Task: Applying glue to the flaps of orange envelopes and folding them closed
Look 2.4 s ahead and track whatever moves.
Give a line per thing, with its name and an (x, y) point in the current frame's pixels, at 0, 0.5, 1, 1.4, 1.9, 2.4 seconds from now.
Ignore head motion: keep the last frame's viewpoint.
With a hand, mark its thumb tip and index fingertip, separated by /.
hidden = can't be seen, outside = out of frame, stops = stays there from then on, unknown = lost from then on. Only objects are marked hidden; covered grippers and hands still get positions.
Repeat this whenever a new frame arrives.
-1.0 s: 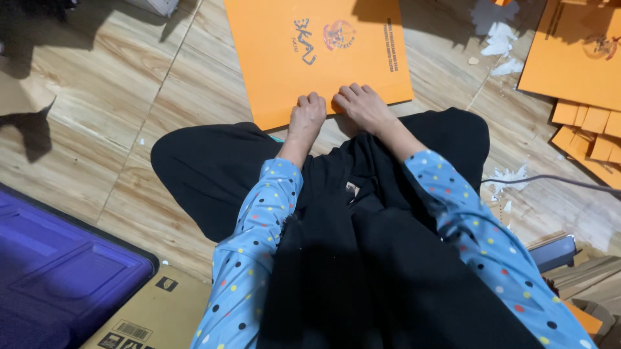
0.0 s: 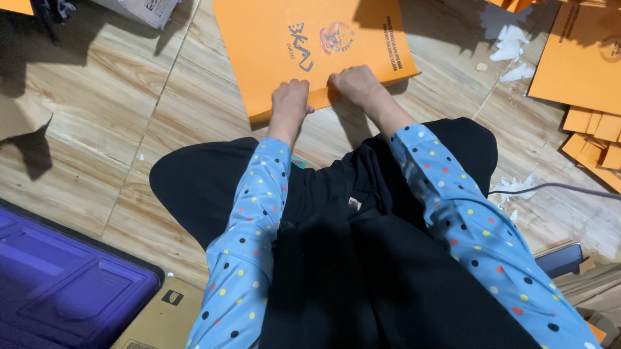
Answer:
orange printed envelope: (315, 50) (311, 48) (312, 49) (311, 51) (326, 40) (325, 42)
teal stick-shaped tool: (299, 164) (299, 164) (299, 164) (299, 164) (289, 170) (297, 148)
left hand: (311, 111)/(303, 91) (262, 125)/(250, 105) (256, 127)/(245, 107) (257, 125)/(240, 93) (278, 111)/(270, 101) (277, 116)/(265, 107)
right hand: (339, 85)/(337, 83) (387, 89)/(387, 67) (404, 85)/(418, 66) (402, 80)/(427, 73) (292, 159)/(297, 152) (310, 146)/(311, 130)

